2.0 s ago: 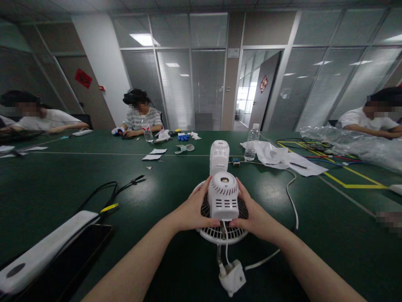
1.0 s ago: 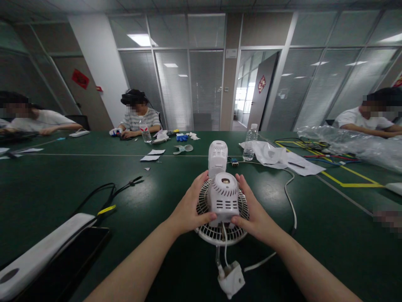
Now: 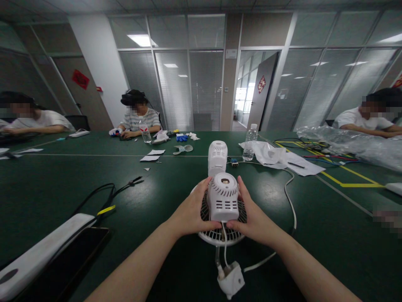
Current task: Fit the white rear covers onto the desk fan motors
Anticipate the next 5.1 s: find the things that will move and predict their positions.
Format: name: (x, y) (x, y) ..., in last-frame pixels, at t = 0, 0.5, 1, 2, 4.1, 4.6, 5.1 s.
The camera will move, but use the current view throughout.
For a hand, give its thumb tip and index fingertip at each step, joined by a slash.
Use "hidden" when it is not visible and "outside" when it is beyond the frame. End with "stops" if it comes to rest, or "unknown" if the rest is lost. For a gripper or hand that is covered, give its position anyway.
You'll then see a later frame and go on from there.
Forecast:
white desk fan with grille and motor: (222, 216) (222, 216) (222, 216) (221, 215) (342, 233) (340, 231) (340, 231)
white vented rear motor cover: (224, 195) (224, 196) (223, 196) (223, 196) (361, 219) (362, 211) (334, 153)
left hand: (219, 226)/(211, 177) (219, 226)/(208, 175) (219, 227)/(207, 174) (219, 226)/(208, 176) (193, 186)/(194, 182) stops
right hand: (227, 223)/(239, 177) (227, 222)/(236, 177) (226, 223)/(234, 178) (226, 225)/(237, 179) (378, 220)/(400, 194) (353, 200)/(372, 180) (316, 160)/(341, 133)

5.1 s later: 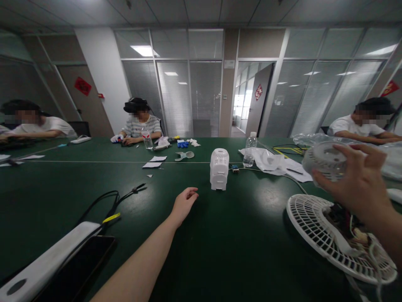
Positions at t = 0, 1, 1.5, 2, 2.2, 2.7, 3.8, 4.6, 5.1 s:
white desk fan with grille and motor: (339, 237) (339, 237) (290, 234) (243, 231) (227, 218) (221, 215) (222, 215) (226, 221) (226, 221)
white vented rear motor cover: (328, 164) (285, 184) stops
white vented rear motor cover: (220, 162) (220, 162) (220, 162) (220, 162) (220, 162) (220, 162) (229, 168) (224, 198) (224, 198)
left hand: (197, 193)/(198, 189) (197, 193)/(199, 189) (197, 194)/(199, 190) (201, 196)/(202, 192) (203, 197)/(205, 191) (203, 196)/(203, 188) (203, 196)/(202, 187) (215, 210)/(209, 184) (222, 224)/(209, 183)

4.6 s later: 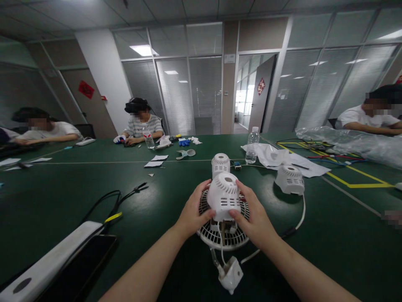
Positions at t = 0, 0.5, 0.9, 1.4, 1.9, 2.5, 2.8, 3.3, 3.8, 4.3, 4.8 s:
left hand: (215, 208)/(208, 181) (222, 223)/(209, 180) (220, 218)/(208, 180) (219, 228)/(210, 182) (222, 228)/(211, 183) stops
right hand: (231, 208)/(236, 181) (229, 214)/(237, 180) (229, 210)/(236, 180) (232, 213)/(238, 181) (234, 217)/(237, 182) (233, 219)/(237, 183) (233, 220)/(237, 184) (233, 219)/(238, 183) (232, 221)/(237, 181) (231, 216)/(236, 181) (233, 213)/(238, 180)

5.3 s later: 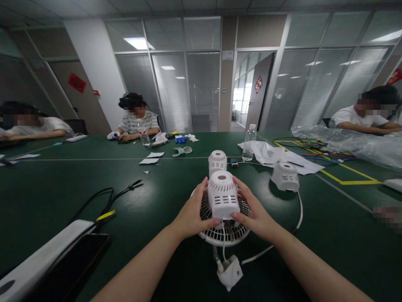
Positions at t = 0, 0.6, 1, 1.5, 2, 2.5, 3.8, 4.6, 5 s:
right hand: (232, 213)/(233, 178) (231, 219)/(233, 178) (232, 218)/(233, 178) (232, 222)/(234, 180) stops

